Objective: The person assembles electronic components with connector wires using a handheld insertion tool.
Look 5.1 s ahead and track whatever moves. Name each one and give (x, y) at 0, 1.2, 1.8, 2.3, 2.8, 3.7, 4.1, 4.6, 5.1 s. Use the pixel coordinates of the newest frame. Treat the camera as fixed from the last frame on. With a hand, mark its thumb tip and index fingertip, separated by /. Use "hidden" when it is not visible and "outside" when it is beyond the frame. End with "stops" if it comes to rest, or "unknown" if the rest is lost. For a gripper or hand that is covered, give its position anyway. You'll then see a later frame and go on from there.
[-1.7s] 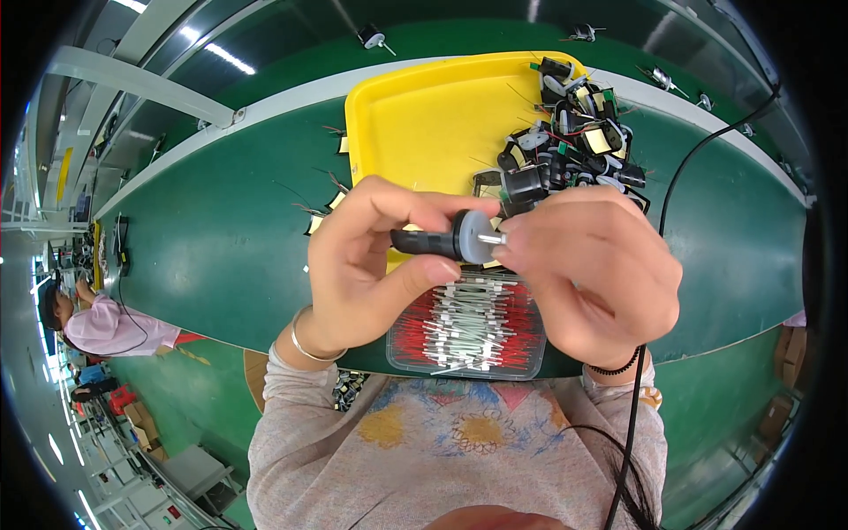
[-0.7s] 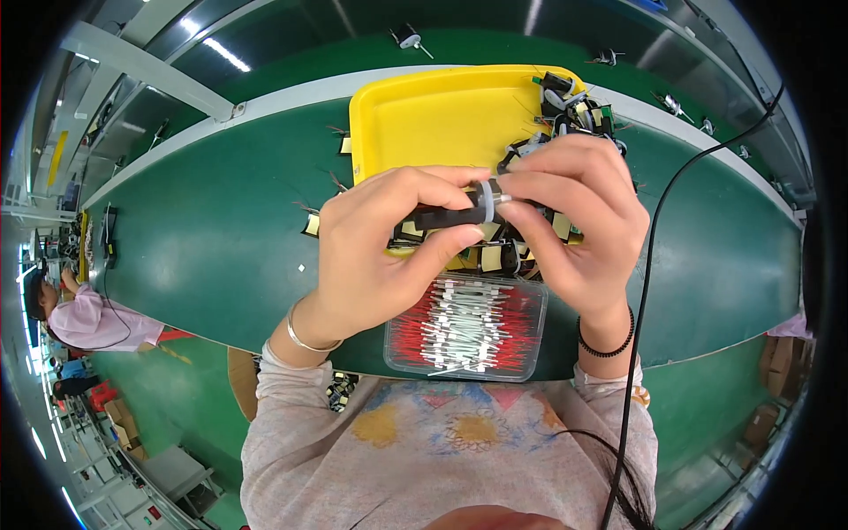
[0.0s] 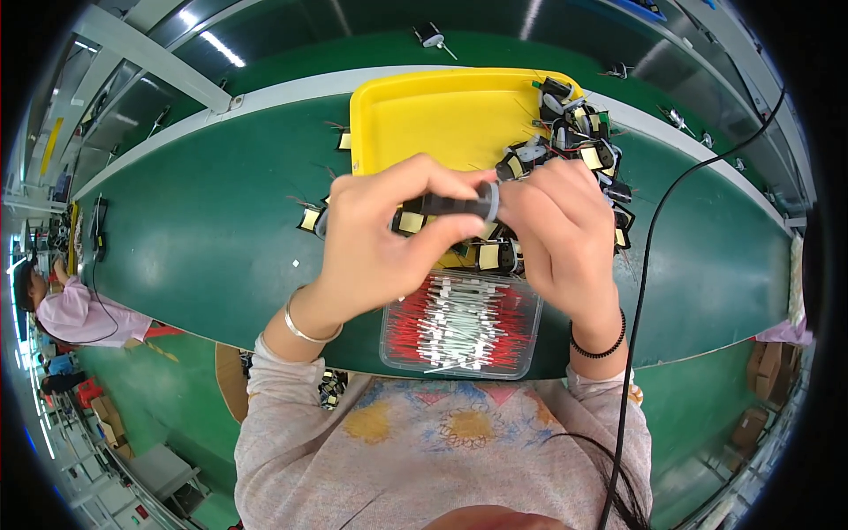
black component with grey cap: (464, 204) (382, 47) (375, 55) stops
black component with grey cap: hidden hidden (524, 131) (423, 99) (421, 146) (467, 257) (474, 260) (478, 267) (492, 223)
white probe with red wires: hidden hidden hidden hidden hidden (536, 208) (543, 203) (550, 210) (622, 249)
left hand: (473, 217)/(465, 197) (394, 32)/(384, 27) (518, 154)/(529, 145) (457, 109)/(457, 76) (451, 186)/(446, 109) (457, 312)/(496, 253) (472, 308)/(505, 248) (471, 318)/(509, 253) (505, 254)/(493, 184)
right hand: (513, 218)/(509, 199) (597, 188)/(591, 184) (649, 234)/(621, 262) (481, 298)/(477, 290) (467, 295)/(465, 291) (581, 200)/(578, 183) (528, 205)/(534, 156) (535, 221)/(541, 200) (574, 262)/(624, 225)

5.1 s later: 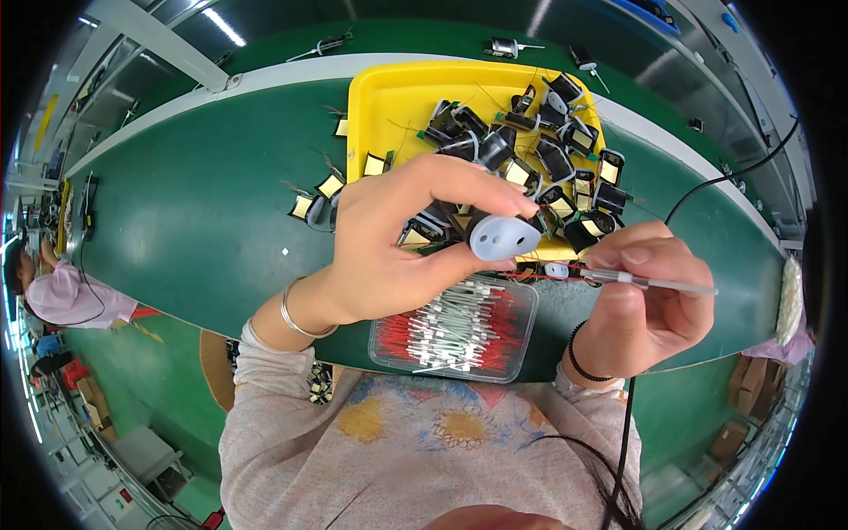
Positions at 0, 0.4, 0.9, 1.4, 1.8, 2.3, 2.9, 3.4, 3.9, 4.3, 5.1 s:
black component with grey cap: (497, 236) (508, 237) (518, 230) (521, 226) (505, 244) (512, 247) (505, 222) (479, 214) (439, 68) hidden hidden
white probe with red wires: (625, 278) (614, 270) (583, 294) (566, 298) (556, 274) (540, 249) (520, 219) (563, 213) (473, 45) (406, 17) (406, 17)
left hand: (506, 266)/(503, 199) (501, 258)/(500, 206) (500, 237)/(505, 199) (497, 230)/(497, 191) (496, 255)/(505, 204) (496, 265)/(486, 220) (493, 242)/(485, 202) (474, 218)/(466, 185) (430, 63)/(425, 61) (419, 53)/(415, 37) (469, 161)/(461, 146)
right hand: (577, 286)/(631, 255) (587, 278)/(626, 247) (553, 276)/(601, 262) (532, 287)/(588, 269) (528, 266)/(554, 240) (557, 259)/(568, 252) (528, 225)/(538, 214) (514, 204)/(533, 190) (632, 127)/(654, 84) (692, 173)/(670, 152) (470, 315)/(473, 307)

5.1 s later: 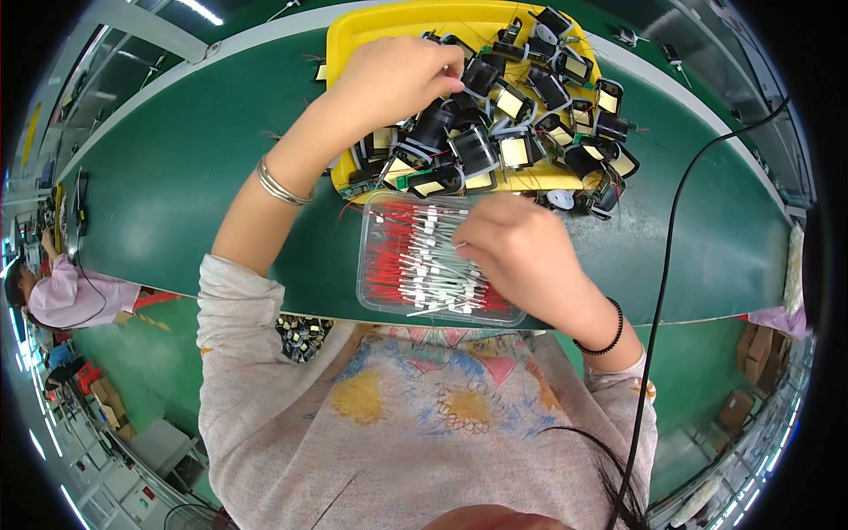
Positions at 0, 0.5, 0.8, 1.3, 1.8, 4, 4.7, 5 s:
black component with grey cap: (473, 150) (488, 160) (490, 154) (526, 31) (518, 58) (521, 90) (546, 102) (526, 97)
white probe with red wires: hidden (462, 263) (593, 164) (612, 180) (607, 201) (719, 143) (657, 201) (626, 194)
left hand: (460, 90)/(450, 76) (467, 129)/(469, 116) (479, 166)/(494, 137) (524, 85)/(527, 1) (552, 141)/(533, 31) (542, 172)/(540, 96) (531, 143)/(535, 89) (512, 130)/(525, 87)
right hand: (472, 249)/(475, 240) (471, 271)/(481, 255) (610, 109)/(605, 95) (656, 80)/(610, 86) (633, 96)/(594, 101) (688, 133)/(714, 122) (592, 203)/(669, 166) (572, 197)/(657, 163)

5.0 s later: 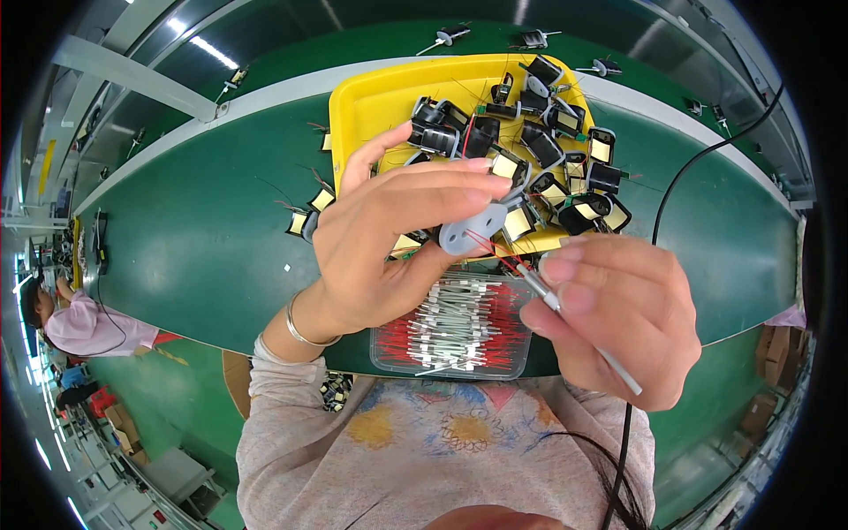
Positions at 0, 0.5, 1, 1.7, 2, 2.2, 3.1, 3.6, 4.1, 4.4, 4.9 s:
black component with grey cap: (469, 229) (471, 229) (463, 229) (456, 229) (464, 247) (453, 248) (455, 249) (444, 173) (429, 179) (404, 36) (369, 70)
white probe with red wires: (556, 305) (547, 308) (536, 300) (535, 290) (518, 284) (546, 257) (498, 257) (507, 132) (502, 137) (442, 17) (398, 69)
left hand: (478, 229)/(480, 200) (473, 230)/(475, 199) (477, 237)/(470, 199) (468, 231)/(459, 201) (474, 256)/(470, 207) (480, 288)/(458, 222) (457, 274)/(445, 234) (444, 186)/(436, 160) (446, 158)/(443, 134) (415, 27)/(409, 25) (499, 97)/(499, 90)
right hand: (516, 301)/(580, 284) (506, 300)/(576, 293) (504, 294)/(573, 298) (518, 286)/(560, 278) (503, 271)/(532, 255) (517, 264)/(534, 239) (521, 257)/(513, 238) (505, 146)/(504, 110) (491, 137)/(496, 107) (669, 118)/(682, 78) (701, 196)/(645, 203)

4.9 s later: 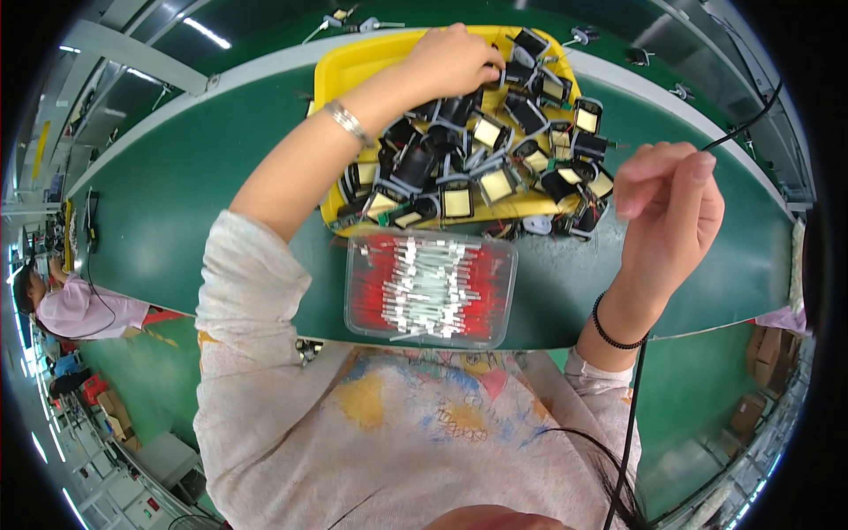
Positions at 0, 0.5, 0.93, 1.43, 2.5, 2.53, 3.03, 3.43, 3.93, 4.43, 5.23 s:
black component with grey cap: (490, 74) (395, 152) (268, 157) (284, 139) (351, 130) (345, 127) (332, 73) (362, 118) (431, 197) (433, 186) (451, 166)
white probe with red wires: hidden hidden hidden (506, 287) (541, 231) (537, 219) (520, 144) (547, 119) (529, 149) (664, 165) (557, 252)
left hand: (494, 69)/(494, 62) (445, 67)/(449, 52) (406, 117)/(418, 91) (421, 133)/(409, 85) (448, 132)/(431, 81) (448, 133)/(432, 83) (449, 143)/(460, 83) (428, 171)/(429, 91) (454, 268)/(480, 200) (472, 253)/(488, 183) (451, 182)/(474, 139)
right hand: (693, 149)/(635, 154) (487, 262)/(484, 253) (495, 282)/(492, 271) (519, 216)/(521, 167) (540, 254)/(518, 208) (549, 234)/(520, 175) (551, 127)/(510, 119) (556, 115)/(562, 94) (501, 164)/(513, 137) (633, 167)/(662, 140) (510, 252)/(577, 223)

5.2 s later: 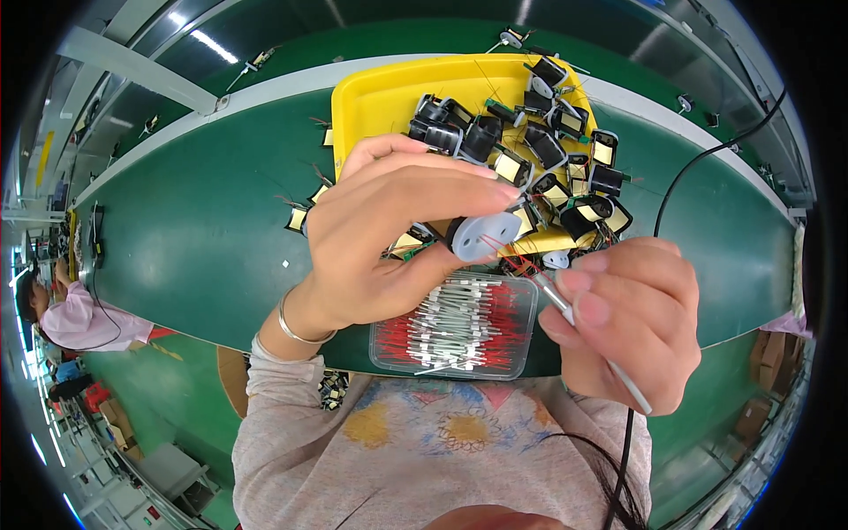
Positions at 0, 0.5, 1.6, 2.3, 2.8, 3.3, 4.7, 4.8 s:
black component with grey cap: (478, 236) (468, 237) (461, 242) (462, 249) (459, 236) (457, 245) (412, 40) (423, 38)
white probe with red wires: (572, 315) (555, 322) (550, 325) (544, 262) (501, 235) hidden (439, 29) (446, 36)
left hand: (470, 232)/(495, 197) (474, 238)/(481, 197) (476, 245)/(470, 201) (474, 260)/(479, 210) (466, 256)/(450, 224) (457, 260)/(440, 235) (417, 28)/(401, 22) (436, 42)/(426, 28)
right hand: (529, 309)/(593, 297) (508, 323)/(568, 301) (507, 316)/(570, 319) (513, 268)/(535, 238) (526, 252)/(537, 239) (519, 261)/(514, 237) (693, 186)/(680, 172) (698, 204)/(675, 203)

